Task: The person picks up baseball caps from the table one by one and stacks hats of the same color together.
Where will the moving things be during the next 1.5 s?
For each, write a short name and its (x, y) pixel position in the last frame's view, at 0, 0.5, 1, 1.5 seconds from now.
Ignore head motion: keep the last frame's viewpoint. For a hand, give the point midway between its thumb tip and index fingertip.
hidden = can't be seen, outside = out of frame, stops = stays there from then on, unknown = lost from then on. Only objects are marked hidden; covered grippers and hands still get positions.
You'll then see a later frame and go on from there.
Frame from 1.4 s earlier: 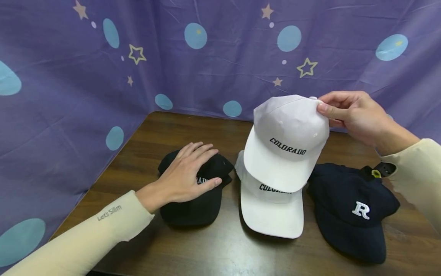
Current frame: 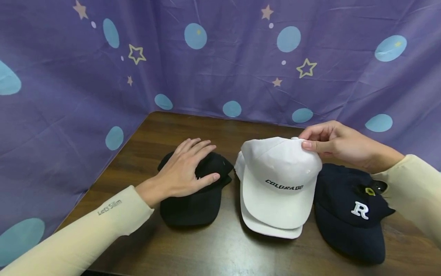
white Colorado baseball cap: (281, 181) (278, 190) (276, 193) (275, 194)
right hand: (294, 149) (286, 155) (285, 158) (274, 163)

